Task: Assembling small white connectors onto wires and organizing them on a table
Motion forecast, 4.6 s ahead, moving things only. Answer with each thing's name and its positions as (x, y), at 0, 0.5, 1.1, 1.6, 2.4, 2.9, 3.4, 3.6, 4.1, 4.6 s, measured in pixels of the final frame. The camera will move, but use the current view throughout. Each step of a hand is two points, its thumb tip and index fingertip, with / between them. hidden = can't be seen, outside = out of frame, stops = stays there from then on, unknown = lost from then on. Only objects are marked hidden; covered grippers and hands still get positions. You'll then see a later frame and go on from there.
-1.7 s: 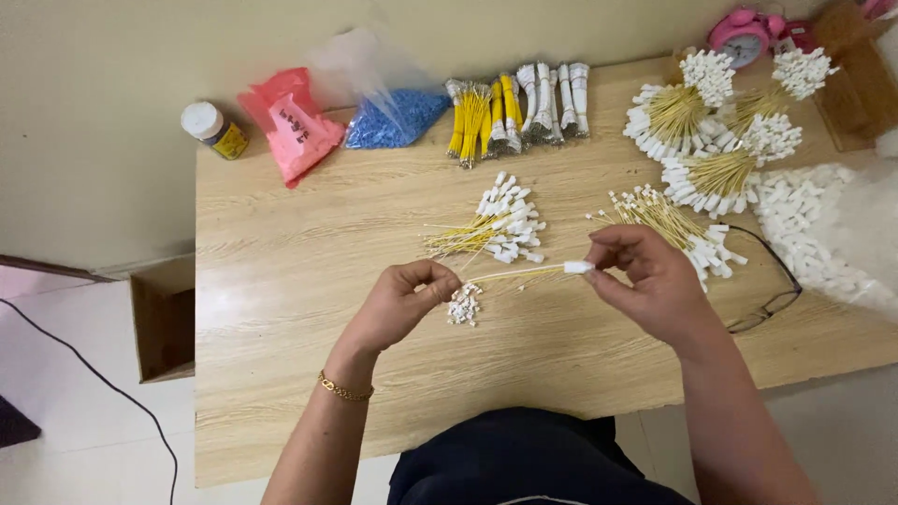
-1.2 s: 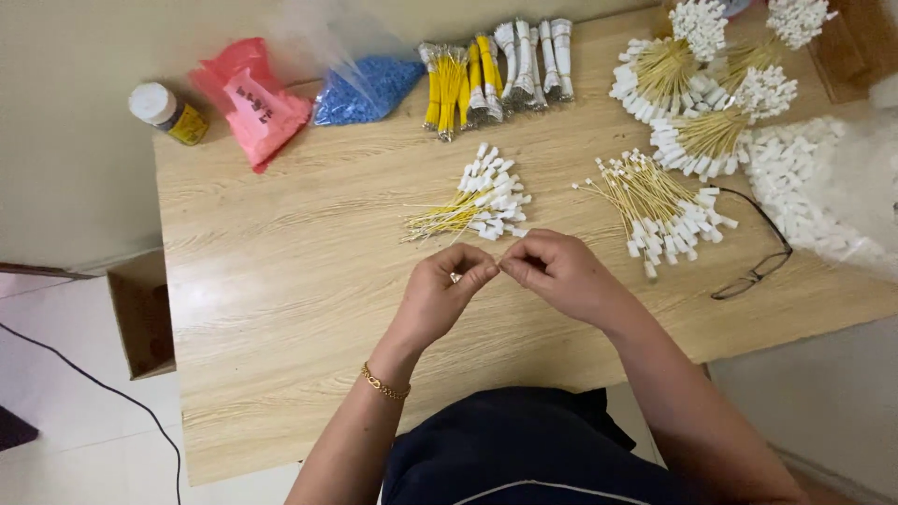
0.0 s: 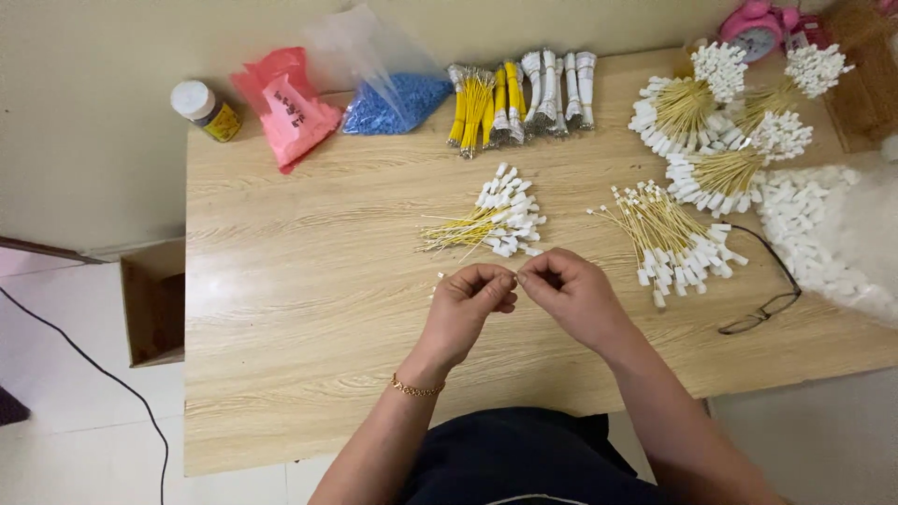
yellow and white wire pair with white plug: (525, 276) (543, 287) (524, 275) (542, 287) (538, 290) (538, 293) (536, 287) (523, 286) (530, 277) (528, 274)
small white connector: hidden hidden (502, 268) (494, 270) (504, 281) (509, 286) (503, 277) stops
left hand: (509, 279)/(510, 275) (507, 272)/(507, 272) (495, 266)/(502, 263) (484, 269)/(494, 260) (492, 279)/(503, 272) (498, 280)/(510, 278) (490, 272)/(499, 267) stops

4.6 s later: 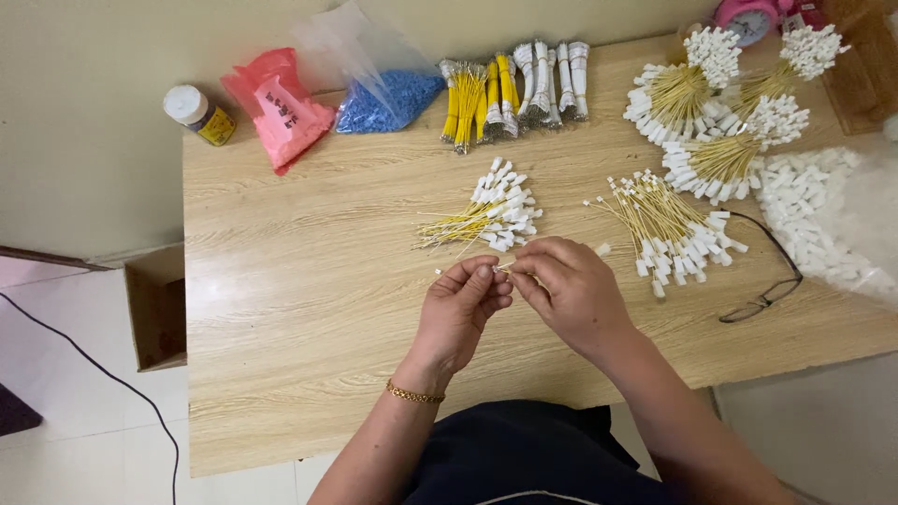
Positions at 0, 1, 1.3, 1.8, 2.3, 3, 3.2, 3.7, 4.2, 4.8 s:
yellow and white wire pair with white plug: (519, 268) (527, 275) (523, 278) (503, 313) (517, 333) stops
yellow and white wire pair with white plug: hidden hidden hidden hidden hidden (489, 208) (500, 211) (534, 223) (480, 258) (493, 252)
small white connector: (495, 268) (500, 272) (505, 274) (489, 309) (482, 317) (472, 329) stops
left hand: (486, 269)/(496, 260) (490, 273)/(500, 264) (494, 277)/(501, 269) (484, 318)/(487, 314) (462, 335)/(457, 312) (466, 267)/(459, 248) (488, 232)/(479, 195) (459, 247)/(462, 244) (473, 263)/(475, 267) (432, 279)/(431, 268)
right hand: (516, 271)/(517, 273) (523, 273)/(524, 278) (518, 275)/(520, 281) (502, 317)/(500, 314) (510, 221)/(512, 205) (512, 201)/(517, 183) (525, 210)/(531, 175) (587, 215)/(598, 183) (485, 261)/(483, 264) (498, 254)/(497, 254)

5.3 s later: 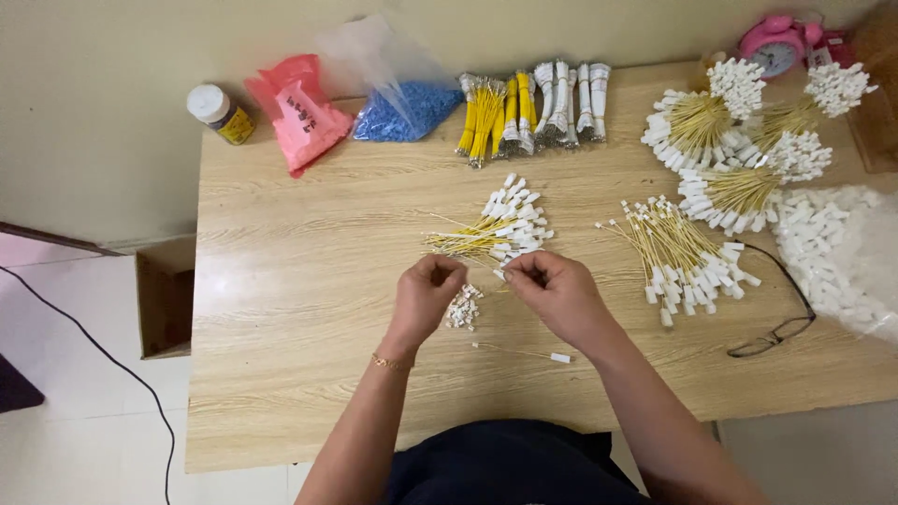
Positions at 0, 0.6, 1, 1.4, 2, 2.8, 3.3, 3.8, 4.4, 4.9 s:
yellow and white wire pair with white plug: (511, 272) (528, 287) (530, 288) (528, 289) (538, 281) (533, 283) (526, 287) (525, 279) stops
small white connector: hidden (500, 282) (502, 283) (501, 283) (483, 271) (498, 279) (499, 279) (493, 273) (497, 272) (500, 274)
left hand: (464, 276)/(460, 270) (485, 280)/(496, 272) (489, 282)/(497, 269) (490, 280)/(495, 275) (475, 268)/(478, 264) (487, 278)/(492, 271) (490, 280)/(494, 273) (482, 269)/(488, 263) (487, 271)/(492, 264) (491, 272)/(498, 266)
right hand: (511, 276)/(508, 270) (509, 287)/(511, 288) (518, 286)/(518, 292) (511, 282)/(514, 289) (516, 279)/(520, 282) (514, 283)/(519, 284) (506, 283)/(508, 287) (514, 285)/(514, 278) stops

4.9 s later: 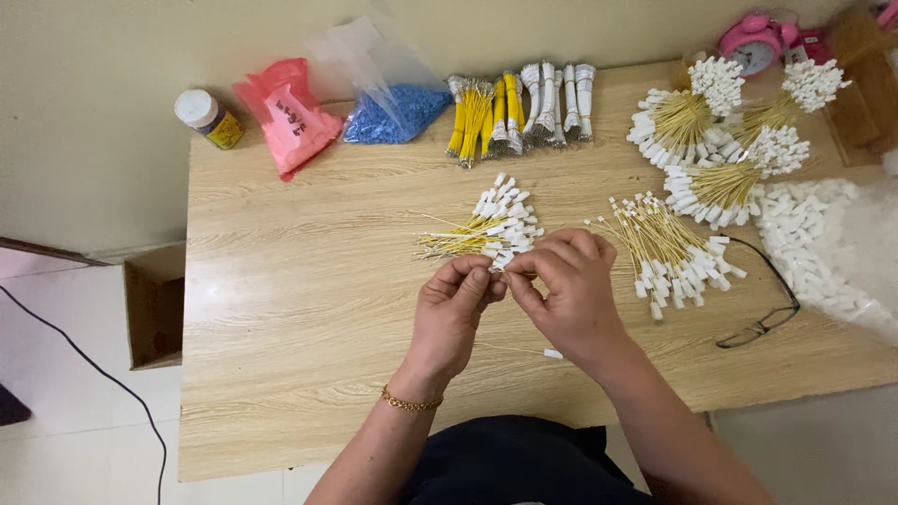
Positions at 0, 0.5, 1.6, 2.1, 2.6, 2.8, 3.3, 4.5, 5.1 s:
yellow and white wire pair with white plug: (519, 275) (513, 278) (506, 287) (498, 340) (524, 344) stops
yellow and white wire pair with white plug: hidden hidden hidden hidden hidden hidden (495, 247) (498, 285) (539, 285)
small white connector: (491, 269) (495, 275) (491, 285) (483, 337) (484, 342) (484, 345) stops
left hand: (482, 269)/(489, 262) (485, 274)/(490, 267) (484, 285)/(488, 278) (479, 341)/(480, 340) (478, 354)/(477, 348) (472, 355)/(470, 342) (481, 309)/(474, 292) (454, 314)/(447, 302) (472, 299)/(468, 297)
right hand: (509, 271)/(510, 270) (512, 272)/(514, 282) (504, 284)/(502, 289) (498, 343)/(498, 340) (522, 274)/(521, 254) (517, 264)/(515, 249) (528, 251)/(526, 237) (527, 278)/(529, 278) (546, 292)/(545, 285)

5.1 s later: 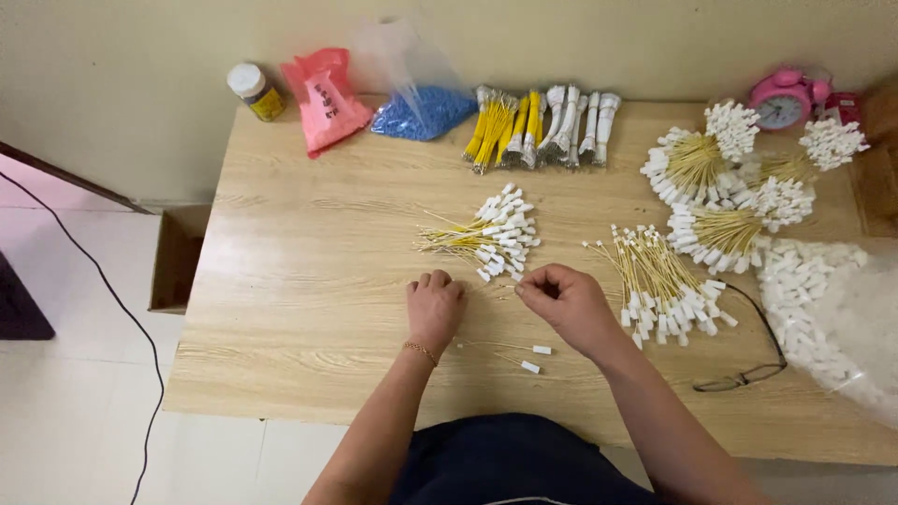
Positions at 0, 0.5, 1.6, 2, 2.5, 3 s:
yellow and white wire pair with white plug: (516, 285) (537, 302) (515, 312) (515, 303) (498, 301) (500, 292)
small white connector: hidden (491, 285) (486, 304) (489, 297) (477, 289) (475, 291)
left hand: (462, 295)/(459, 293) (484, 284)/(479, 275) (477, 304)/(486, 291) (481, 297)/(486, 287) (467, 288)/(477, 279) (467, 291)/(476, 280)
right hand: (521, 292)/(522, 286) (517, 302)/(519, 303) (510, 304)/(507, 318) (499, 300)/(504, 308) (484, 308)/(477, 301) (494, 296)/(497, 301)

